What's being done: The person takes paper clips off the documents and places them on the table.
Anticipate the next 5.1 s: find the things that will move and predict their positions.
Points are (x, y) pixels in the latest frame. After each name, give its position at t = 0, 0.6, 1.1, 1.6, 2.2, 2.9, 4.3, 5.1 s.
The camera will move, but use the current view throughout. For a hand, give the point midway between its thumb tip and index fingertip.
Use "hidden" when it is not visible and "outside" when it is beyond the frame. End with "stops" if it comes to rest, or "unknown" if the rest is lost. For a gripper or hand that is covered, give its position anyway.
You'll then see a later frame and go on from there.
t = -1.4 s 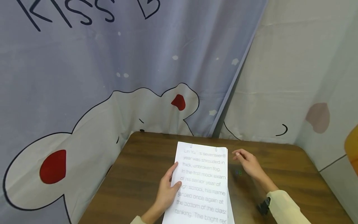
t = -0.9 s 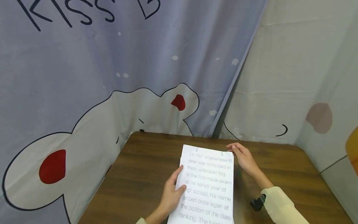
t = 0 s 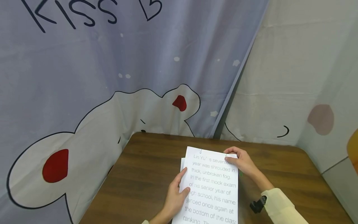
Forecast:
green paper clip: (226, 156) (228, 157) (228, 157) (228, 156) (229, 156) (230, 153) (245, 165) (244, 173)
right hand: (222, 155) (223, 156) (224, 156) (224, 156) (225, 154) (228, 150) (241, 166) (241, 171)

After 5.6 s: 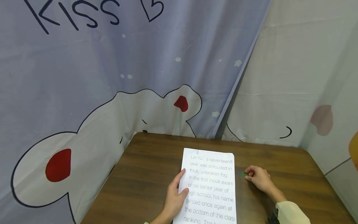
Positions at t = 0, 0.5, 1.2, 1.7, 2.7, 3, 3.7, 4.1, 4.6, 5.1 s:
stack of printed white sheets: (208, 192) (208, 193) (211, 193) (213, 194) (217, 195) (219, 195) (220, 195) stops
blue paper clip: (197, 152) (198, 153) (201, 153) (203, 154) (207, 156) (209, 156) (210, 157) (211, 156) stops
left hand: (184, 178) (185, 179) (188, 179) (191, 181) (194, 182) (195, 182) (197, 183) stops
right hand: (242, 174) (243, 167) (236, 152) (229, 148) (212, 151) (207, 153) (207, 156) (207, 155) stops

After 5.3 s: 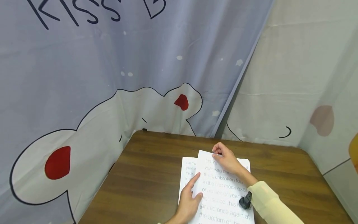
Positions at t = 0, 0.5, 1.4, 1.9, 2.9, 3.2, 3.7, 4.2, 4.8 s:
stack of printed white sheets: (223, 195) (224, 196) (220, 195) (218, 195) (212, 194) (212, 195) (210, 193) (208, 192) (199, 187)
blue paper clip: (214, 154) (215, 153) (227, 150) (239, 150) (250, 167) (249, 171) (248, 174) stops
left hand: (199, 182) (200, 184) (197, 183) (195, 182) (190, 182) (190, 182) (189, 181) (187, 180) (178, 175)
right hand: (211, 152) (213, 152) (224, 149) (235, 149) (246, 166) (246, 170) (245, 173) stops

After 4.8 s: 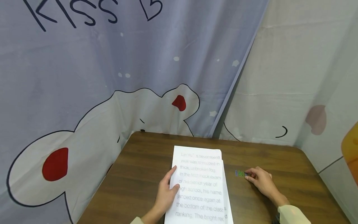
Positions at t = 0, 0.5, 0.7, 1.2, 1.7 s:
stack of printed white sheets: (196, 186) (182, 184) (177, 183) (161, 182) (152, 182)
left hand: (175, 174) (163, 172) (159, 171) (144, 169) (136, 169)

